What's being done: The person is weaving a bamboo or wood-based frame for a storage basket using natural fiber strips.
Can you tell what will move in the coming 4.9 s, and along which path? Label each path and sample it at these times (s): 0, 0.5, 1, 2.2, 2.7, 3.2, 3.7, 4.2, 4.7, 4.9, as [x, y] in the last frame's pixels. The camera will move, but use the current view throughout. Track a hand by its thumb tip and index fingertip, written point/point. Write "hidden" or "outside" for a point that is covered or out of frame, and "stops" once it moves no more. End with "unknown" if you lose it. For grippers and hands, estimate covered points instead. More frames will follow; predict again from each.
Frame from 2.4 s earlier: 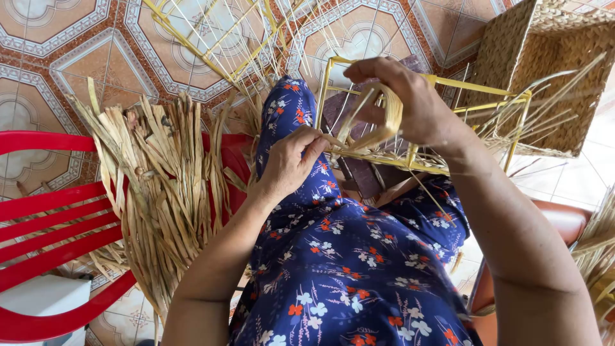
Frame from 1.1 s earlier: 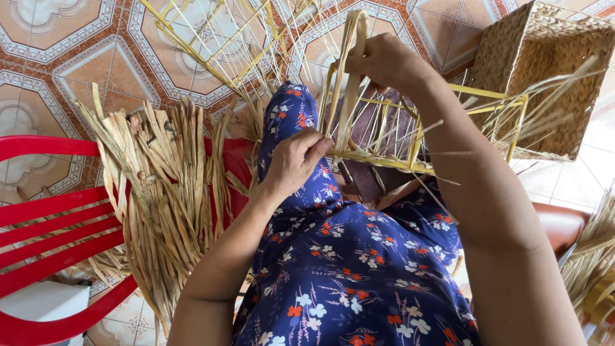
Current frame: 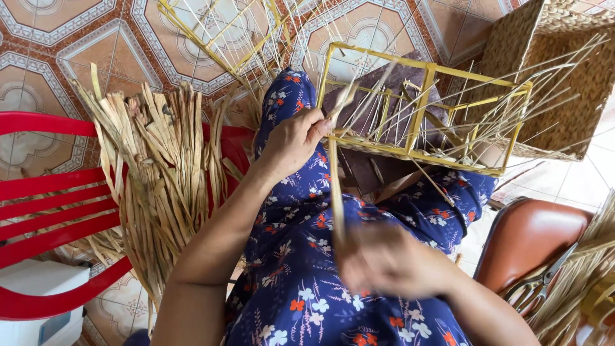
long flat tan fiber strip: [335, 183] [382, 242] [379, 224] outside [394, 43] [426, 65] [433, 96] [432, 94] [441, 95] [434, 79]
left hand: [328, 122]/[319, 127] [327, 121]/[319, 126] [339, 129]/[337, 125] [337, 122]/[336, 120] [333, 133]/[334, 119] [337, 139]/[332, 128] [335, 137]/[329, 130] [335, 135]/[327, 123] [339, 138]/[334, 129] [339, 129]/[333, 129]
right hand: [353, 287]/[356, 289] [341, 192]/[336, 174] [405, 276]/[393, 254] unknown

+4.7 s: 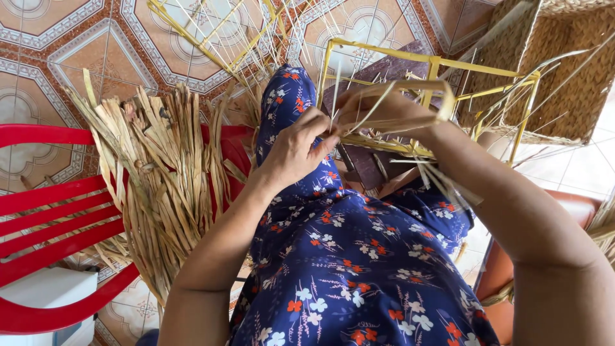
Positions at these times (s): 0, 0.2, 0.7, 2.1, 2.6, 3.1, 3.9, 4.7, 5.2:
yellow rectangular basket frame with thin spokes: [428, 106] [422, 106] [423, 106] [422, 105] [418, 106] [416, 109] [424, 110] [420, 110] [417, 111]
long flat tan fiber strip: [440, 91] [431, 75] [424, 75] [476, 165] [346, 48] [385, 55] [420, 86] [419, 137] [435, 118]
left hand: [337, 140]/[332, 131] [337, 131]/[331, 131] [333, 126]/[326, 129] [321, 148]/[318, 138] [334, 142]/[334, 136] [338, 147]/[337, 138] [342, 145]/[335, 137] [334, 146]/[334, 141] [334, 134]/[328, 135]
right hand: [348, 122]/[346, 122] [461, 72]/[454, 47] [335, 155]/[333, 140] [585, 177]/[550, 169] unknown

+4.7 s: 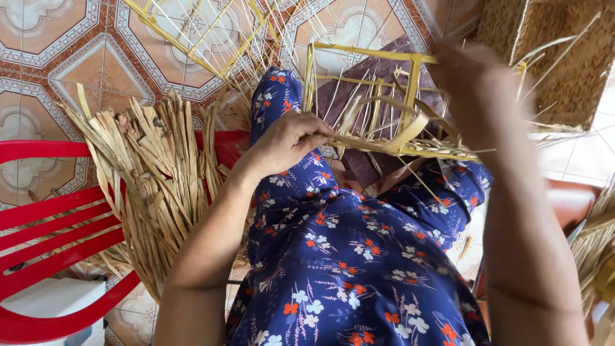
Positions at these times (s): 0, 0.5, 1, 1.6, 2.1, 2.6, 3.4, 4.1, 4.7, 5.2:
long flat tan fiber strip: [411, 128] [427, 107] [355, 210] [360, 235] [366, 236] [362, 228] [358, 229] [335, 230] [367, 45] [365, 53]
left hand: [328, 141]/[327, 136] [327, 129]/[322, 130] [328, 130]/[321, 131] [321, 131]/[317, 129] [350, 134]/[340, 122] [329, 98]/[323, 101] [322, 137]/[320, 119] [331, 124]/[331, 126] [325, 144]/[327, 118] [334, 141]/[326, 131]
right hand: [431, 100]/[416, 79] [348, 164]/[335, 144] [394, 327]/[401, 326] [358, 145]/[358, 130] [352, 131]/[360, 126] [357, 148]/[357, 148] [333, 181]/[327, 167] [341, 297]/[330, 271] outside outside/[387, 14]

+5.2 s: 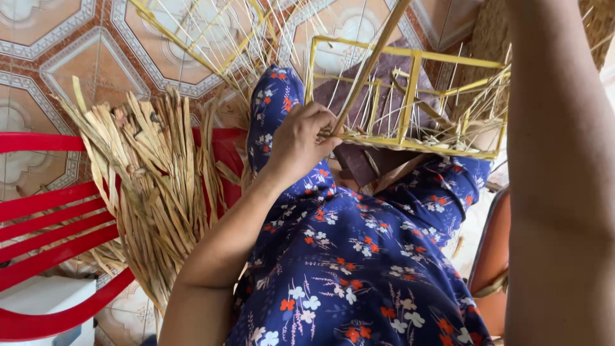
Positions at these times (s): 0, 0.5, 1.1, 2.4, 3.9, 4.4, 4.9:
long flat tan fiber strip: [375, 56] [373, 65] [385, 63] [343, 126] [374, 35] [288, 87] [380, 43]
left hand: [340, 143]/[333, 133] [339, 145]/[335, 128] [337, 142]/[333, 128] [339, 129]/[327, 127] [347, 132]/[338, 130] [347, 136]/[354, 130] [346, 140]/[345, 129]
right hand: outside/[398, 18] [369, 63]/[363, 72] [360, 72]/[357, 85] [351, 215]/[351, 213] unknown

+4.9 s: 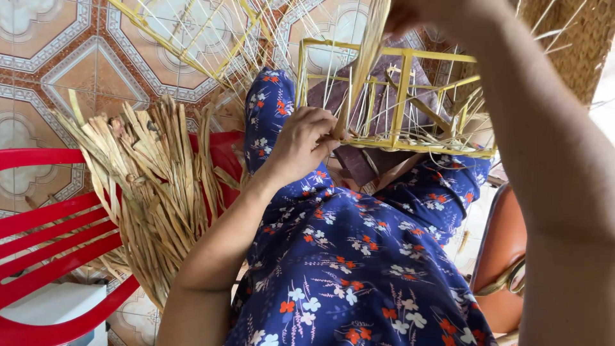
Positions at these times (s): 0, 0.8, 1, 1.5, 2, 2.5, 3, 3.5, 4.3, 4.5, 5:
long flat tan fiber strip: [369, 48] [367, 89] [363, 89] [366, 102] [351, 79] [354, 223] [394, 250] [349, 267] [372, 48] [367, 34] [365, 65]
left hand: [340, 146]/[338, 135] [346, 142]/[336, 136] [343, 141]/[336, 135] [339, 148]/[336, 139] [335, 134]/[330, 135] [336, 131]/[328, 133] [340, 139]/[346, 130] [337, 124]/[336, 134] [347, 150]/[339, 141] stops

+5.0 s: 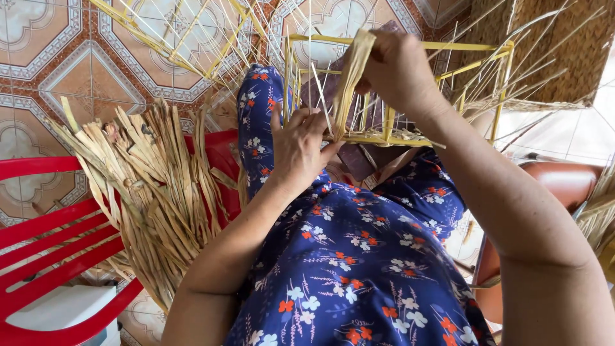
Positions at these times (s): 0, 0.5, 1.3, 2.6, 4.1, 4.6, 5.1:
yellow rectangular basket frame with thin spokes: [394, 94] [395, 95] [391, 93] [392, 96] [382, 98] [382, 95] [386, 93]
long flat tan fiber strip: [356, 58] [348, 78] [336, 55] [426, 161] [375, 193] [363, 39] [387, 58]
left hand: [341, 142]/[327, 120] [338, 143]/[326, 120] [340, 135]/[329, 135] [315, 139]/[306, 128] [333, 103]/[326, 113] [344, 102]/[340, 111] [345, 147]/[338, 133]
right hand: [357, 54]/[353, 62] [359, 74]/[356, 82] [418, 195]/[419, 191] [428, 165]/[420, 157] [353, 153]/[339, 135] [380, 90]/[361, 58] outside

